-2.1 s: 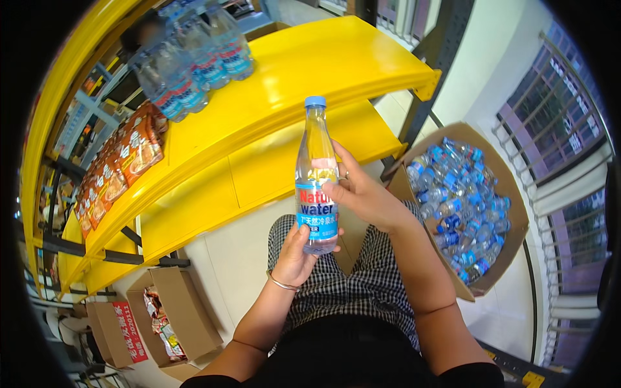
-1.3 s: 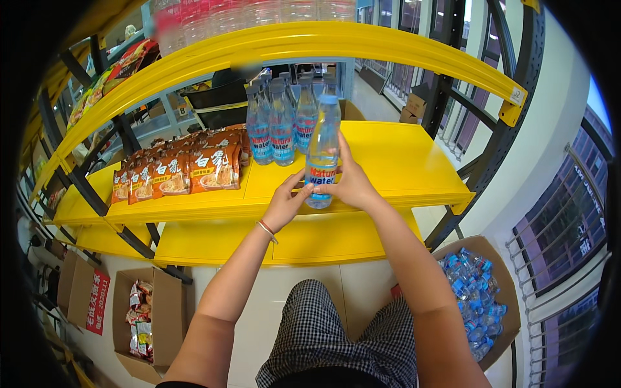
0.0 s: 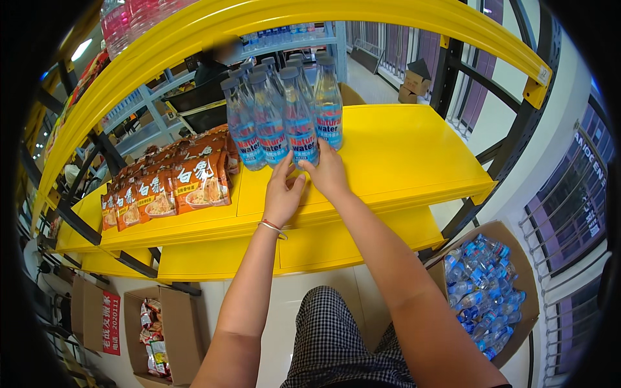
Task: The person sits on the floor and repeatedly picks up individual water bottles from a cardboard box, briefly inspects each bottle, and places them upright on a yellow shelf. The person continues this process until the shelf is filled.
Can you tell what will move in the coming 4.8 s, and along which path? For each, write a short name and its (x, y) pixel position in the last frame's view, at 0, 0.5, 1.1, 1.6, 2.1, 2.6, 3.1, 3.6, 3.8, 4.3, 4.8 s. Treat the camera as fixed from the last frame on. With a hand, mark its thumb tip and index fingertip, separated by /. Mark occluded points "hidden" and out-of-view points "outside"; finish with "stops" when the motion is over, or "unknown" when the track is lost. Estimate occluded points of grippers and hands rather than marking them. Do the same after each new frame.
clear Natural Water bottle with blue cap: hidden hidden hidden hidden hidden (486, 322) (486, 322) (482, 319) (480, 315) (477, 308) (449, 324)
left hand: (303, 177)/(291, 151) (306, 179)/(290, 154) (301, 180)/(289, 152) (289, 173)/(283, 153) (276, 183)/(276, 168) (425, 273)/(428, 265) (479, 313)/(487, 304) (480, 316)/(485, 304) (475, 311)/(477, 300) (455, 287)/(453, 287) (418, 345)/(417, 338)
right hand: (302, 163)/(319, 140) (300, 163)/(319, 140) (299, 165)/(319, 139) (307, 186)/(322, 156) (443, 309)/(442, 306) (460, 339)/(465, 339) (455, 338)/(468, 341) (454, 340)/(466, 341) (457, 339)/(468, 336) (472, 326)/(478, 316) (447, 303)/(450, 294)

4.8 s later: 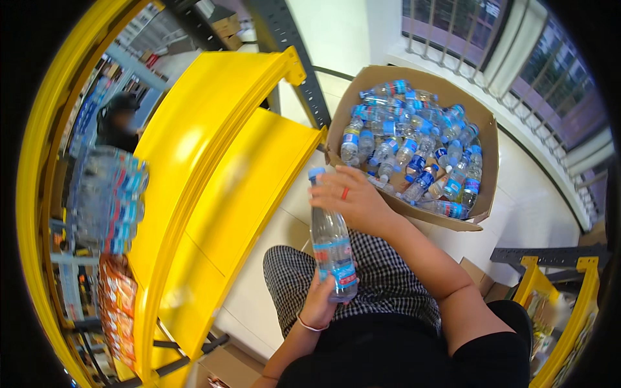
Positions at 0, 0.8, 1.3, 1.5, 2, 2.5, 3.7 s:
clear Natural Water bottle with blue cap: (332, 238) (284, 277) (285, 273) (294, 263) (297, 255) (285, 285) (293, 260)
left hand: (328, 274)/(340, 255) (284, 313)/(333, 283) (283, 308)/(332, 279) (290, 292)/(327, 270) (332, 287)/(311, 261) (279, 320)/(336, 286) (320, 291)/(305, 265)
right hand: (331, 207)/(318, 199) (290, 193)/(254, 221) (282, 194)/(262, 224) (282, 191)/(266, 221) (273, 214)/(282, 216) (287, 208)/(248, 232) (274, 217)/(271, 222)

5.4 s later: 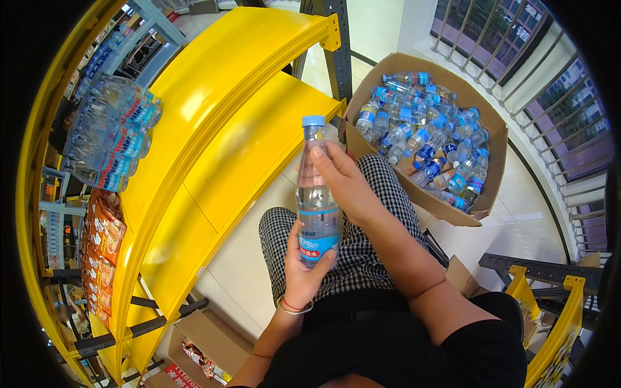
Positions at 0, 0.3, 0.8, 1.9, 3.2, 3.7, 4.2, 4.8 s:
clear Natural Water bottle with blue cap: (316, 196) (318, 204) (318, 206) (214, 188) (140, 100) (137, 104) (137, 105) (136, 110)
left hand: (334, 252)/(307, 219) (303, 267)/(331, 229) (281, 252)/(341, 230) (227, 237)/(233, 211) (163, 139)/(152, 130) (163, 139)/(147, 132) (162, 140)/(147, 132) (145, 149)/(138, 143)
right hand: (316, 149)/(303, 151) (328, 145)/(290, 148) (330, 144)/(294, 150) (169, 169)/(168, 165) (114, 100)/(120, 80) (110, 105)/(120, 82) (109, 102)/(127, 84) (292, 102)/(291, 98)

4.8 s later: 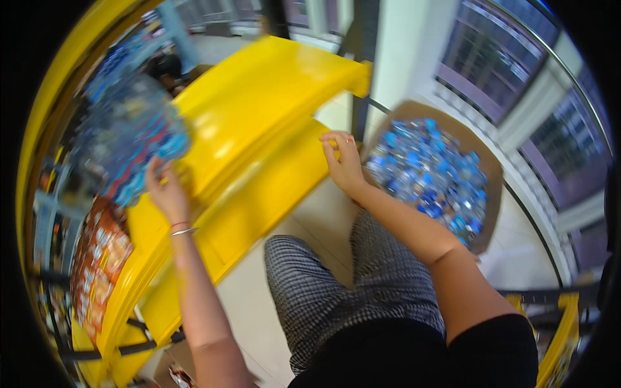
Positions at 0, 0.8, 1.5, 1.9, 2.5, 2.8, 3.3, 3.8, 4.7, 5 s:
clear Natural Water bottle with blue cap: hidden (421, 141) (410, 144) (417, 143) (433, 151) (421, 190) (358, 243) (357, 247) (367, 250) (363, 255)
left hand: (166, 165)/(159, 157) (355, 185)/(357, 176) (380, 139)/(377, 150) (387, 139)/(385, 148) (366, 150)/(374, 156) (347, 238)/(375, 244) (320, 285)/(373, 272) (319, 284)/(367, 271) (342, 287)/(356, 267) (320, 289)/(373, 276)
right hand: (326, 144)/(325, 141) (416, 232)/(415, 235) (418, 153)/(415, 160) (426, 161)/(424, 165) (448, 164)/(445, 168) (417, 152)/(410, 154) (358, 184)/(325, 182) (356, 189)/(326, 187) (353, 197)/(337, 189) (356, 201)/(320, 195)

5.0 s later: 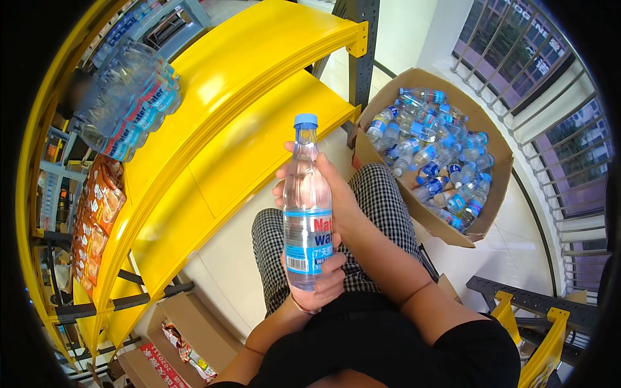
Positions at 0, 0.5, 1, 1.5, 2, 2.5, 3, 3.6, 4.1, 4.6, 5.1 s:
clear Natural Water bottle with blue cap: (308, 206) (312, 200) (316, 194) (305, 201) (283, 198) (136, 202) (101, 170) (101, 159) stops
left hand: (285, 243)/(340, 237) (291, 234)/(340, 230) (299, 237)/(317, 224) (284, 240)/(321, 230) (286, 243)/(308, 228) (197, 228)/(204, 197) (139, 183)/(129, 171) (134, 176)/(122, 165) (131, 180)/(119, 169) (131, 180)/(118, 169) (128, 180)/(114, 171)
right hand: (323, 153)/(291, 147) (326, 151)/(300, 146) (317, 155)/(309, 145) (318, 154)/(294, 160) (301, 147)/(276, 151) (152, 167)/(152, 148) (140, 183)/(132, 153) (133, 170)/(128, 143) (136, 170)/(132, 144) (136, 170)/(132, 147) (139, 179)/(134, 149)

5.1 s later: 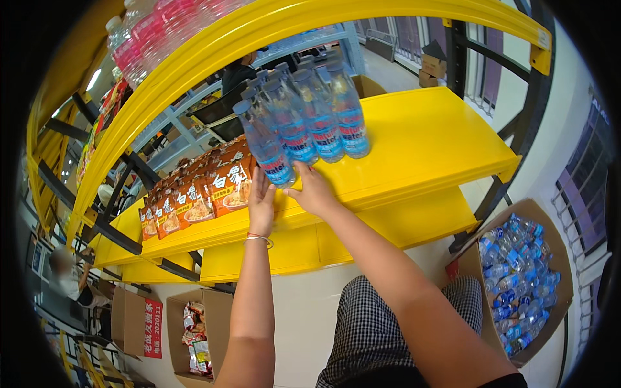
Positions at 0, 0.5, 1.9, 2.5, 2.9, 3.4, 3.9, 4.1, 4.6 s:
clear Natural Water bottle with blue cap: hidden hidden (516, 241) (511, 234) (498, 245) (466, 287) (446, 301) (446, 299) (444, 293)
left hand: (272, 185)/(259, 167) (272, 211)/(257, 196) (513, 248)/(516, 250) (511, 254)/(510, 251) (494, 270)/(490, 256) (444, 321)/(455, 313) (414, 336)/(442, 329) (417, 325)/(432, 315) (437, 332)/(430, 306)
right hand: (286, 192)/(295, 162) (432, 273)/(436, 259) (511, 240)/(517, 235) (504, 240)/(512, 238) (500, 237)/(497, 241) (487, 261)/(465, 249) (467, 269)/(442, 257) (462, 267)/(447, 259) (447, 269)/(448, 256)

